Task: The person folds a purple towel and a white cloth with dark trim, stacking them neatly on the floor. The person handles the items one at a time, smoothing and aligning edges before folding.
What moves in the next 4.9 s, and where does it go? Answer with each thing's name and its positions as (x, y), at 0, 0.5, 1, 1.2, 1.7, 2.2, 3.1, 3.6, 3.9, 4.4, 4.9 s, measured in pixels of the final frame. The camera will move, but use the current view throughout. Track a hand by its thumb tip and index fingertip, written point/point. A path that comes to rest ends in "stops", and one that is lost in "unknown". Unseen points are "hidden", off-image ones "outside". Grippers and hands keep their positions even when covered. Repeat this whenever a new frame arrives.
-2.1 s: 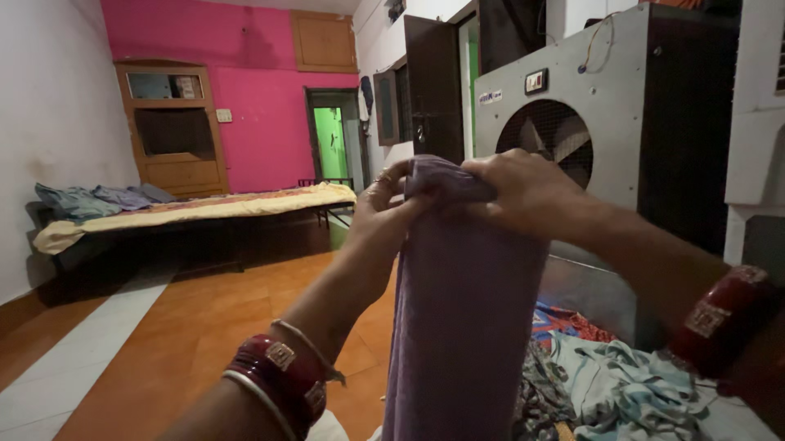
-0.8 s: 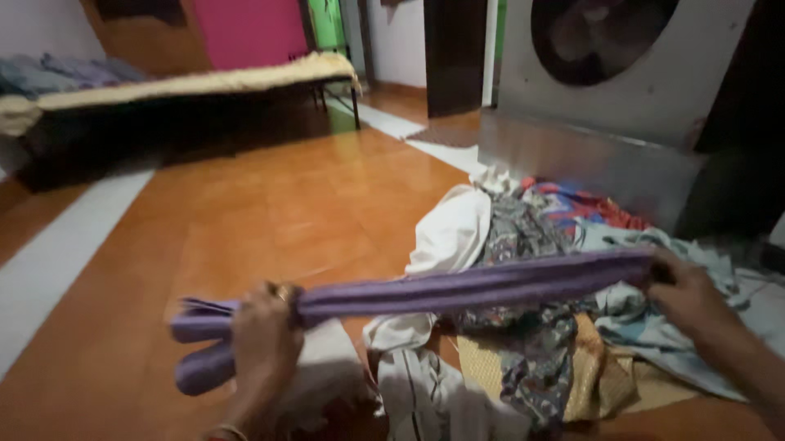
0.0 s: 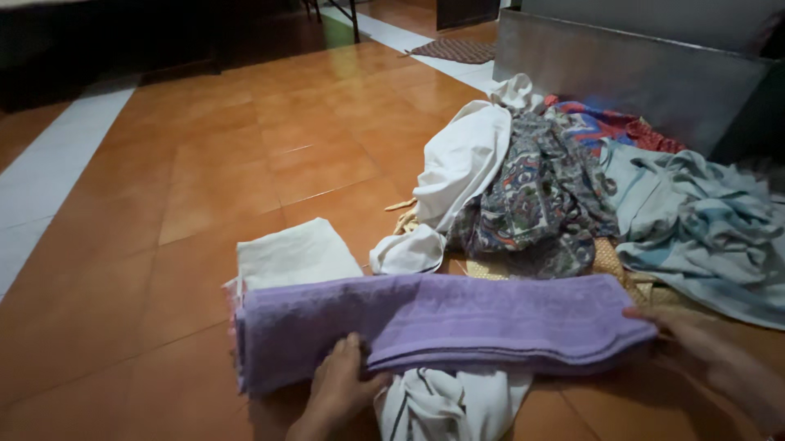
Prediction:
purple towel: (442, 321) (449, 332) (542, 316) (553, 333) (464, 329) (434, 312) (439, 339) (480, 325) (486, 334) (495, 292) (348, 245)
left hand: (389, 377)/(364, 343) (365, 330)/(345, 302) (408, 349)/(397, 307) (422, 370)/(414, 326) (407, 295)/(421, 295) (389, 310)/(392, 296) (362, 337)/(340, 338) (387, 332)/(384, 328) (405, 346)/(388, 348) (394, 313)/(410, 306) (239, 262)/(248, 256)
right hand: (639, 308)/(629, 313) (620, 318)/(628, 333) (714, 271)/(721, 281) (716, 267)/(720, 278) (511, 271)/(515, 255) (474, 339)/(462, 311) (512, 309)/(509, 317) (553, 300)/(546, 314) (554, 314)/(554, 327) (558, 265)/(551, 259) (433, 196)/(427, 205)

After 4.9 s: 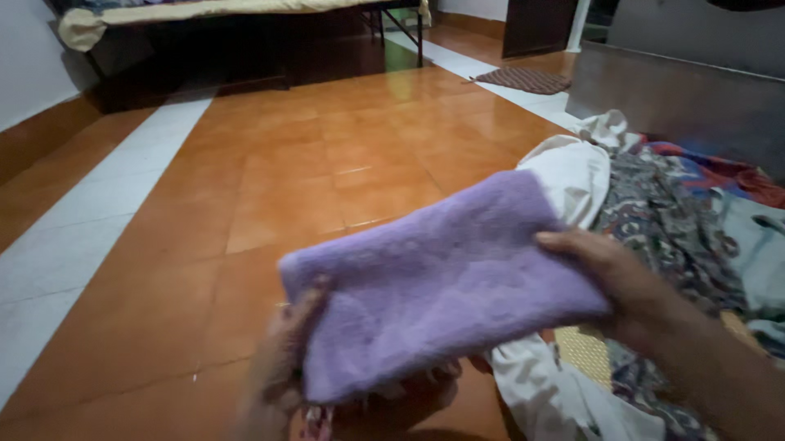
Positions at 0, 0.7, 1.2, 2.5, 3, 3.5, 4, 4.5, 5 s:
purple towel: (442, 284) (354, 312) (349, 317) (359, 313) (357, 317) (351, 312) (350, 319) (353, 313) (370, 320)
white cloth with dark trim: (558, 392) (558, 392) (558, 392) (558, 392) (558, 392) (558, 392) (558, 392) (558, 392) (541, 363)
left hand: (331, 291)/(333, 282) (357, 318)/(334, 291) (362, 330)/(327, 300) (367, 323)/(347, 291) (370, 326)/(341, 288) (367, 319)/(317, 290) (346, 321)/(314, 295) (372, 310)/(352, 277) (403, 324)/(390, 293)
right hand: (545, 242)/(528, 249) (386, 310)/(393, 272) (363, 323)/(366, 289) (395, 306)/(404, 272) (365, 305)/(367, 273) (389, 321)/(397, 278) (360, 312)/(362, 277) (432, 330)/(435, 293) (568, 371)/(572, 361)

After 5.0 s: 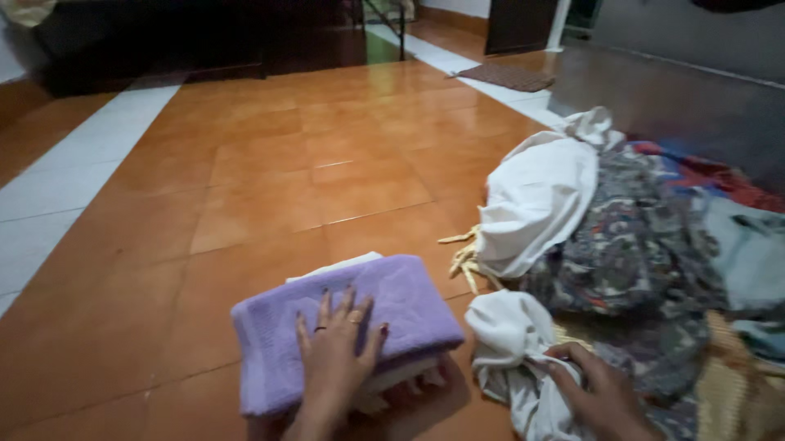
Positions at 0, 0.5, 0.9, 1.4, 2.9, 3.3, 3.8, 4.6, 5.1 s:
purple towel: (346, 328) (513, 394) stops
white cloth with dark trim: (525, 365) (679, 372) outside outside outside outside hidden outside outside
left hand: (382, 327)/(368, 294) (585, 368)/(558, 284) (583, 252)/(584, 221) (691, 137)/(686, 144) (478, 115)/(491, 98) (372, 134)/(371, 108) outside outside (556, 203)/(553, 177)
right hand: (550, 370)/(553, 359) (645, 334)/(618, 316) (783, 287)/(739, 254) (719, 326)/(698, 275) outside outside outside outside outside

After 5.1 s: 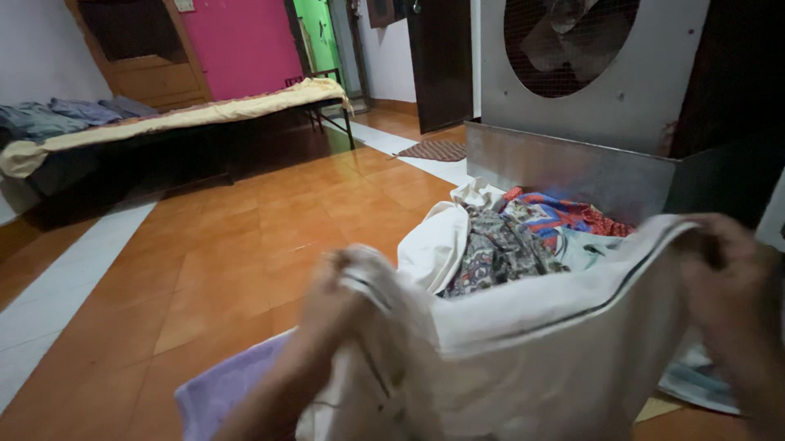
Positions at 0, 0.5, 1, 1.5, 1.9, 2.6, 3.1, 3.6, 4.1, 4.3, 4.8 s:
white cloth with dark trim: (503, 361) (498, 365) (495, 345) (477, 346) (446, 323) (493, 367) (450, 341) (465, 375) (454, 336) (434, 312) (444, 363)
left hand: (358, 284)/(365, 266) (442, 280)/(457, 271) (437, 316)/(418, 272) (422, 267)/(441, 237) (303, 217)/(322, 191) (446, 301)/(451, 292) (331, 269)/(335, 248) (461, 312)/(465, 318) (365, 225)/(388, 210) (275, 204)/(292, 188) (239, 227)/(250, 205)
right hand: (690, 255)/(680, 228) (509, 307)/(518, 299) (585, 290)/(562, 237) (492, 327)/(490, 300) (515, 329)/(519, 325) (505, 317)/(496, 298) (554, 288)/(550, 269) (468, 320)/(471, 318) (548, 289)/(534, 258) (588, 270)/(574, 240) (559, 305)/(544, 282)

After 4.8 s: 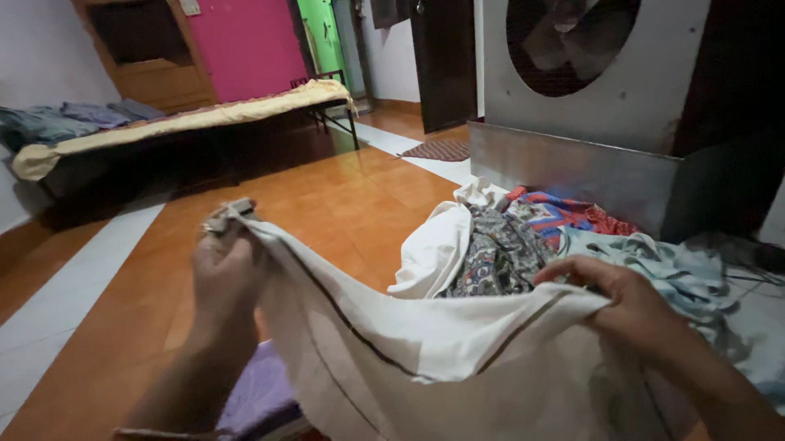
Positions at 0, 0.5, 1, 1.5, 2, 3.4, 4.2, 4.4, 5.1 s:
white cloth with dark trim: (448, 367) (457, 362) (451, 312) (456, 329) (503, 385) (473, 365) (470, 348) (464, 334) (503, 389)
left hand: (247, 235)/(257, 215) (278, 230)/(267, 213) (277, 209)/(216, 171) (311, 230)/(250, 186) (458, 338)/(431, 262) (378, 283)/(338, 241) (355, 227)/(375, 223) (275, 224)/(293, 219) (500, 310)/(509, 310)
right hand: (561, 309)/(547, 286) (557, 312)/(543, 289) (602, 276)/(610, 254) (584, 267)/(598, 269) (524, 284)/(515, 286) (560, 279)/(559, 249) (563, 294)/(555, 277) (605, 288)/(592, 266) (536, 300)/(523, 270)

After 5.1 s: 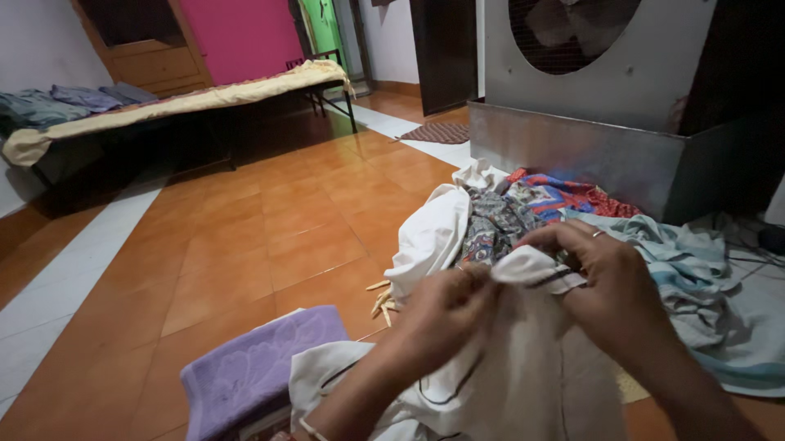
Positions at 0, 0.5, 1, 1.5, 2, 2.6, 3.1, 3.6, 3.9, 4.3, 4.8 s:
white cloth with dark trim: (503, 367) (501, 352) (480, 364) (436, 310) (480, 346) (448, 339) (451, 327) (407, 311) (415, 302) (496, 331) (491, 367)
left hand: (502, 287)/(510, 288) (459, 288)/(453, 269) (427, 247)/(444, 244) (245, 166)/(264, 180) (387, 266)/(352, 229) (419, 235)/(437, 233) (346, 210)/(365, 208) (251, 188)/(269, 178) (198, 184)/(208, 173) (277, 260)/(279, 246) (452, 279)/(462, 280)
right hand: (539, 277)/(527, 245) (566, 261)/(553, 242) (492, 314)/(488, 303) (579, 301)/(564, 277) (590, 258)/(583, 236) (491, 313)/(495, 317) (523, 252)/(530, 259) (544, 282)/(537, 263) (614, 261)/(603, 253) (637, 188)/(629, 201) (490, 288)/(494, 275)

